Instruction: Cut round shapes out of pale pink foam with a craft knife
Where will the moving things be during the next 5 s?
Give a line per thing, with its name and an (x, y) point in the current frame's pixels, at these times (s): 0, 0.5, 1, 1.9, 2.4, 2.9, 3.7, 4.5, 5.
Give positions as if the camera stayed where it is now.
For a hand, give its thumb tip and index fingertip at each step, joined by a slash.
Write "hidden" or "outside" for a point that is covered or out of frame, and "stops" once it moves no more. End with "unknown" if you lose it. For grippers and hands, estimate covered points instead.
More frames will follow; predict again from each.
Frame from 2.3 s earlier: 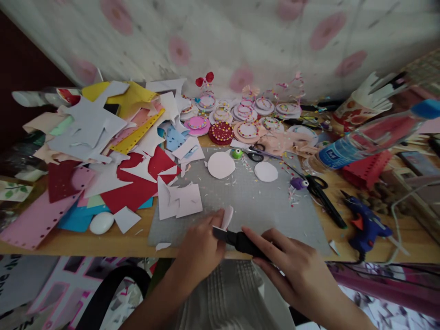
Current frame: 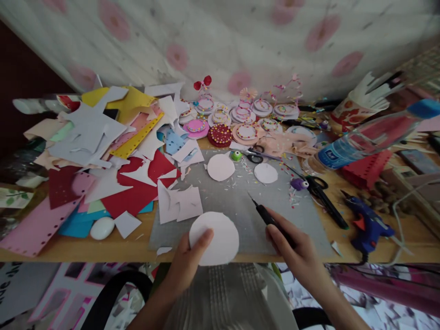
large pale pink foam disc: (214, 238) (218, 233) (212, 237) (211, 235) (211, 234) (202, 238) hidden (207, 182) (210, 193)
black craft knife: (270, 222) (256, 228) (253, 230) (262, 226) (247, 229) (255, 241) (255, 179) (241, 192) (249, 174)
left hand: (210, 228)/(211, 234) (212, 241)/(226, 246) (210, 236)/(221, 230) unknown
right hand: (268, 229)/(260, 211) (240, 230)/(243, 217) (251, 236)/(241, 225) (255, 233)/(248, 225) (229, 235)/(234, 229) (249, 255)/(247, 240) (250, 184)/(252, 189) (238, 195)/(244, 193) (244, 178)/(251, 180)

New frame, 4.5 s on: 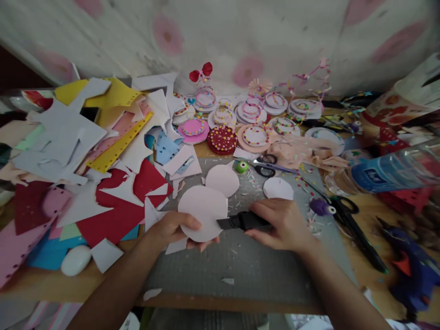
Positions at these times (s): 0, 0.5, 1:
large pale pink foam disc: (203, 214) (206, 236) (217, 249)
black craft knife: (247, 222) (258, 199) (244, 223)
left hand: (201, 226)/(218, 231) (195, 255)/(214, 270) (206, 242)/(222, 258)
right hand: (244, 230)/(251, 221) (253, 207)/(260, 204) (227, 240)/(234, 240)

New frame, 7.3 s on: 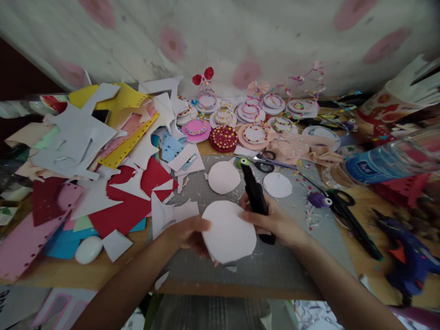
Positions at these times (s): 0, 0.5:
large pale pink foam disc: (229, 231) (213, 207)
right hand: (238, 214)/(242, 208) (256, 209)/(254, 206)

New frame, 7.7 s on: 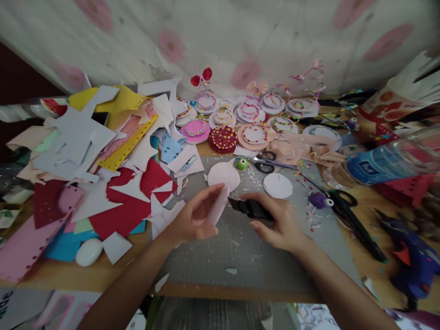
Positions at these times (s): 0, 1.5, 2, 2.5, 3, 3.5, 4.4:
large pale pink foam disc: (217, 208) (209, 211) (208, 212) (209, 213) (210, 217) stops
black craft knife: (253, 210) (239, 218) (238, 225) (239, 223) (239, 226) (238, 223) (238, 227)
left hand: (218, 235)/(225, 188) (226, 222)/(221, 201) (227, 235)/(215, 192) (228, 229)/(220, 201) (229, 232)/(220, 202) (227, 226)/(219, 212) (228, 237)/(216, 205)
right hand: (245, 219)/(240, 202) (236, 229)/(243, 216) (238, 236)/(241, 218) (237, 235)/(242, 217) (238, 238)/(241, 221) (237, 236)/(242, 218) (237, 241)/(242, 223)

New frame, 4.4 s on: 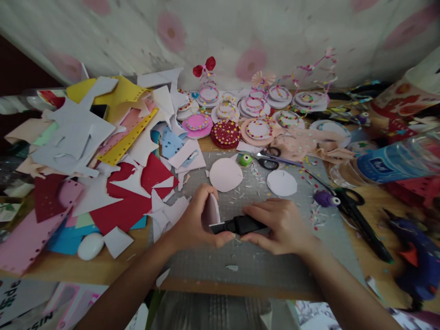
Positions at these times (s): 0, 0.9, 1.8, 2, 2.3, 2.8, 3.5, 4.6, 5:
large pale pink foam disc: (212, 214) (211, 215) (223, 206) (233, 215) (227, 210) (232, 222) (216, 204) (193, 263) (198, 286)
black craft knife: (241, 225) (244, 217) (264, 197) (273, 191) (273, 196) (272, 199) hidden (261, 256) (243, 304)
left hand: (230, 234)/(218, 202) (225, 238)/(221, 197) (217, 193)/(224, 182) (228, 214)/(232, 202) (226, 215)/(232, 206) (234, 231)/(234, 221) (222, 207)/(230, 189) (185, 261)/(200, 244) (187, 281)/(201, 271)
right hand: (240, 239)/(244, 220) (242, 226)/(247, 211) (241, 207)/(244, 202) (247, 199)/(247, 198) (256, 195)/(251, 201) (254, 206)/(256, 211) unknown

